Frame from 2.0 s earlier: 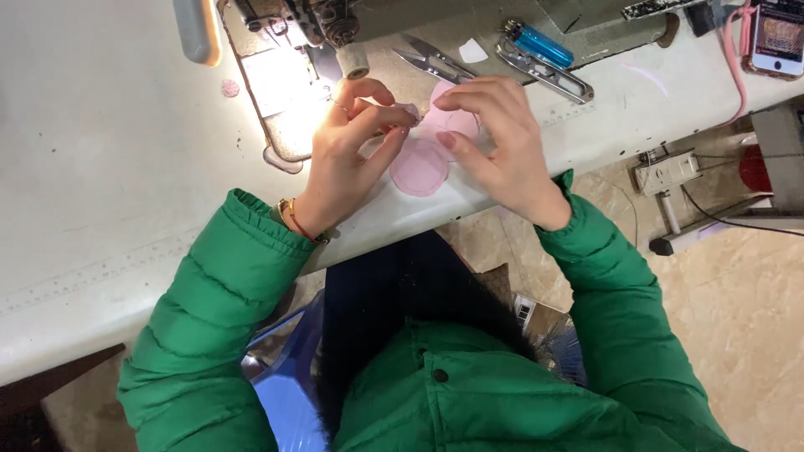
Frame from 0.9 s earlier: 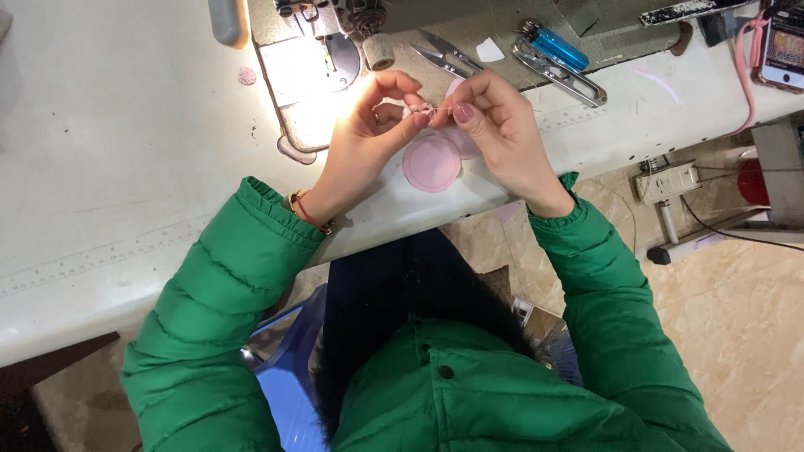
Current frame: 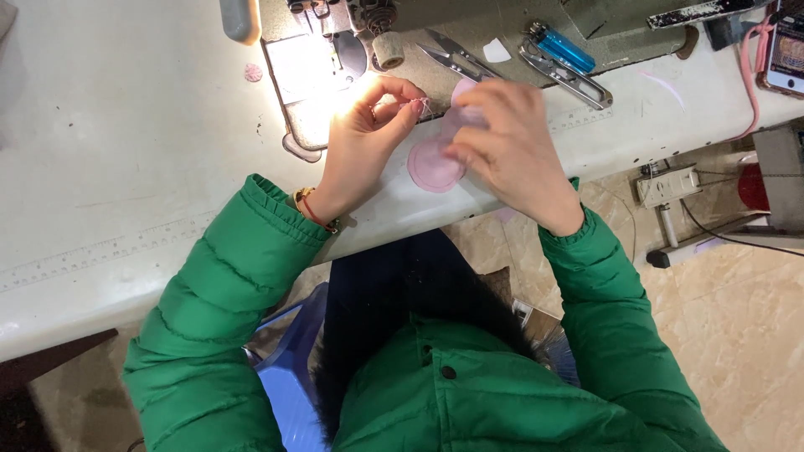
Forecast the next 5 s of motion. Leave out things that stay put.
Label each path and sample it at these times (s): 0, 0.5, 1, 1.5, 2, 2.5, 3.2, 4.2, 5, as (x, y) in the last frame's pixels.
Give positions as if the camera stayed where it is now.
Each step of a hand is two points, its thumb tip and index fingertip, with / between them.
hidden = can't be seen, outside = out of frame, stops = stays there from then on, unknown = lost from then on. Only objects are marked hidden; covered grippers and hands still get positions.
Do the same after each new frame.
needle with white thread: (441, 110) (438, 110) (463, 91) (503, 74) (536, 62) (493, 79) (433, 102) (424, 105) (499, 52)
right hand: (439, 157)/(470, 158) (452, 116)/(451, 118) (553, 66)/(545, 85) (622, 45)/(601, 66) (688, 23)/(664, 44) (560, 57)/(554, 62) (446, 109)/(446, 112) (431, 120)/(431, 125) outside/(591, 10)

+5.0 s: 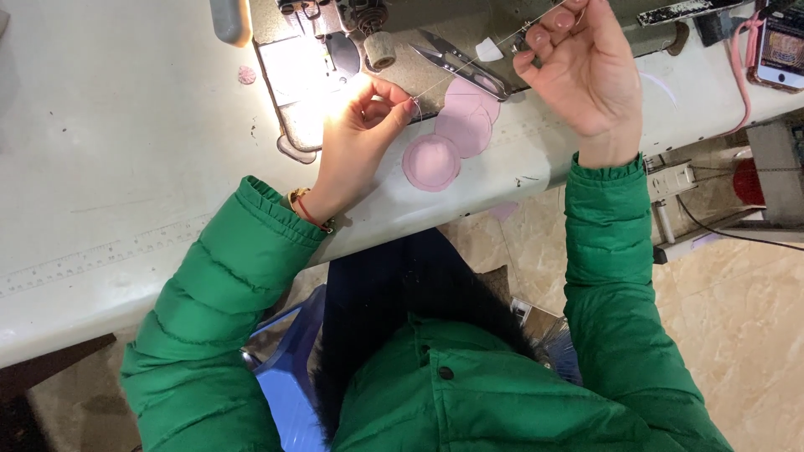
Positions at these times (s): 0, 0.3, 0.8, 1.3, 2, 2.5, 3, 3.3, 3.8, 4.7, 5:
small gathered pink fabric piece: (412, 107) (412, 108) (410, 106) (411, 108) (411, 108) (412, 110) (413, 112) (414, 112) (411, 114) (406, 114) (418, 124)
needle with white thread: (490, 51) (494, 56) (421, 109) (421, 106) (421, 111) (441, 88) (429, 73) (425, 108) (421, 121) (423, 130) (433, 117)
right hand: outside/(580, 9) outside/(605, 10) (419, 139)/(436, 142) (428, 108)/(430, 111) (423, 131)/(431, 100) (515, 35)/(502, 59) (483, 46)/(480, 13) (420, 120)/(426, 127) (441, 131)/(435, 134) (454, 151)/(453, 153) (476, 116)/(473, 118)

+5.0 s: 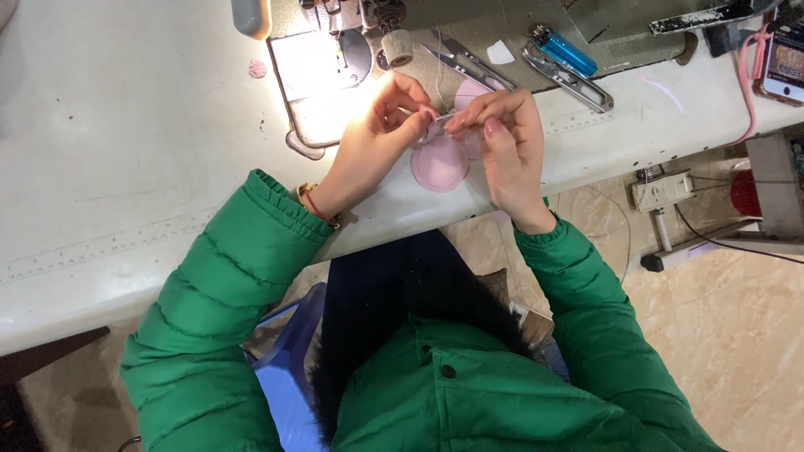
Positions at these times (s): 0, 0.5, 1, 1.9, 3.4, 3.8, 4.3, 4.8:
small gathered pink fabric piece: (430, 123) (425, 122) (422, 120) (431, 107) (419, 105) (422, 105) (431, 115) (423, 112)
needle with white thread: (445, 117) (444, 119) (446, 125) (459, 120) (455, 113) (457, 118) (460, 123) (453, 127)
left hand: (426, 112)/(425, 109) (453, 133)/(449, 113) (438, 125)/(435, 120) (436, 112)/(435, 95) (430, 109)/(434, 88) (426, 106)/(429, 98) (437, 118)/(429, 104) (437, 114)/(435, 104)
right hand: (490, 117)/(486, 119) (486, 119)/(481, 120) (487, 130)/(483, 131) (508, 126)/(503, 127) (484, 110)/(483, 121) (501, 132)/(491, 144) (516, 110)/(507, 131) (505, 115)/(497, 134)

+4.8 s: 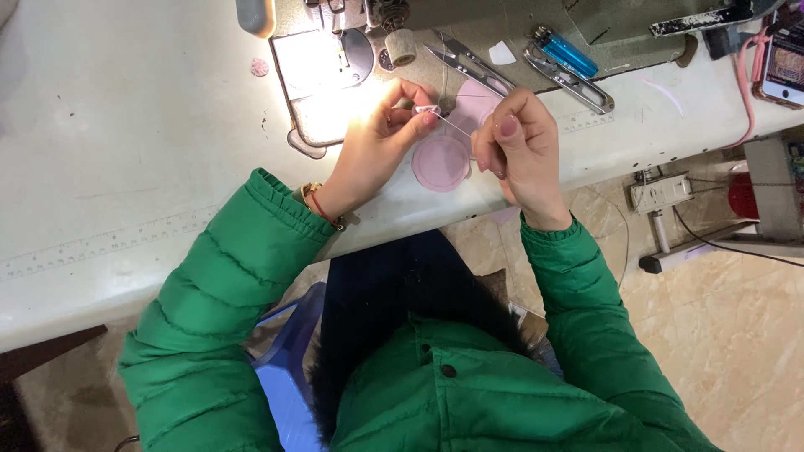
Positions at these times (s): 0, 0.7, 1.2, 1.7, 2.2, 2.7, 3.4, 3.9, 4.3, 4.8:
small gathered pink fabric piece: (426, 112) (426, 117) (434, 118) (478, 157) (464, 122) (436, 117) (427, 99) (435, 106) (436, 110) (431, 121)
needle with white thread: (456, 127) (445, 124) (453, 110) (456, 108) (483, 104) (461, 101) (441, 74) (461, 105) (471, 106) (444, 115)
left hand: (440, 114)/(438, 104) (438, 119)/(435, 114) (435, 108)/(438, 105) (441, 113)/(440, 97) (454, 137)/(443, 118) (449, 127)/(446, 105) (432, 108)/(434, 99) (436, 112)/(442, 102) (436, 111)/(444, 109) (433, 116)/(435, 125)
right hand: (508, 115)/(499, 135) (452, 122)/(474, 169) (466, 115)/(491, 154) (470, 106)/(481, 136) (512, 86)/(494, 98) (481, 110)/(471, 109) (529, 93)/(540, 49) (478, 103)/(473, 113) (505, 95)/(498, 111) (474, 114)/(474, 126)

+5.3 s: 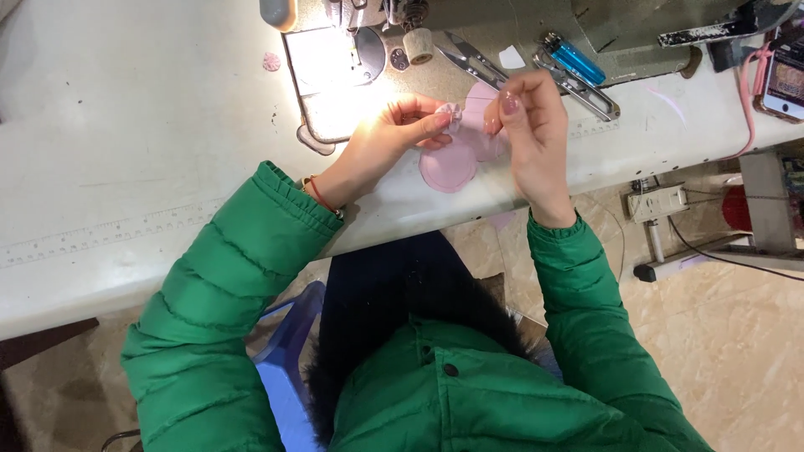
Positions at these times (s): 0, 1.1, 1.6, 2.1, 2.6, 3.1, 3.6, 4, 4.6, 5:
small gathered pink fabric piece: (448, 116) (453, 119) (452, 125) (443, 119) (439, 130) (433, 128) (427, 126) (423, 125) (430, 108) (443, 107)
needle with white thread: (475, 123) hidden (468, 117) (462, 125) (456, 132) (454, 125) (453, 119) (448, 128) (456, 118) hidden
left hand: (446, 116)/(452, 114) (448, 115)/(453, 117) (443, 112)/(450, 117) (452, 122)/(453, 108) (451, 142)/(454, 132) (447, 136)/(448, 130) (444, 134)/(446, 127) (436, 134)/(434, 129) (452, 119)/(450, 93) (441, 111)/(441, 78)
right hand: (507, 96)/(504, 99) (459, 124)/(467, 125) (480, 119)/(481, 123) (475, 132)/(463, 129) (475, 146)/(460, 144) (465, 154)/(456, 162) (475, 126)/(467, 116) (459, 124)/(487, 164) (466, 126)/(485, 148) (507, 104)/(536, 84)

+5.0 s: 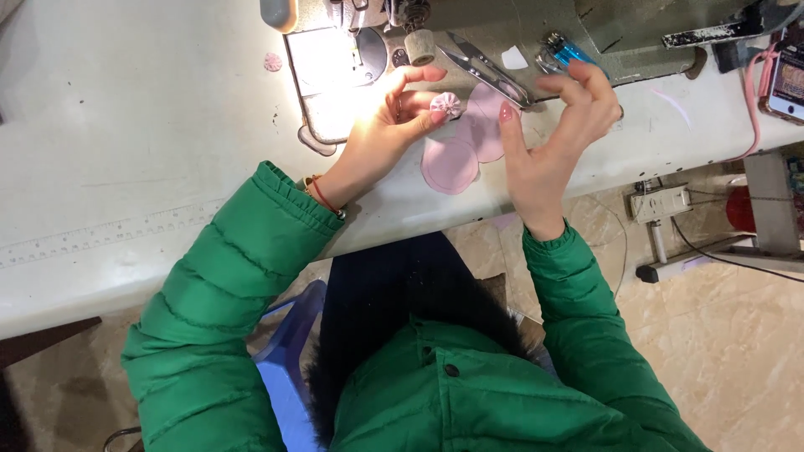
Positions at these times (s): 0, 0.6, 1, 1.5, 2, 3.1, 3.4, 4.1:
small gathered pink fabric piece: (446, 107) (457, 119) (457, 121) (457, 121) (449, 112) (429, 102) (434, 110) (433, 121)
left hand: (444, 112)/(444, 77) (449, 119)/(448, 92) (450, 124)/(457, 106) (449, 119)/(457, 119) (446, 114)/(443, 98) (436, 100)/(442, 92) (444, 111)/(444, 101) (445, 128)/(447, 118)
right hand: (511, 104)/(540, 84) (470, 117)/(468, 113) (467, 118)/(471, 117) (465, 116)/(473, 118) (497, 109)/(493, 95) (502, 139)/(503, 149) (546, 132)/(532, 139) (444, 123)/(461, 144)

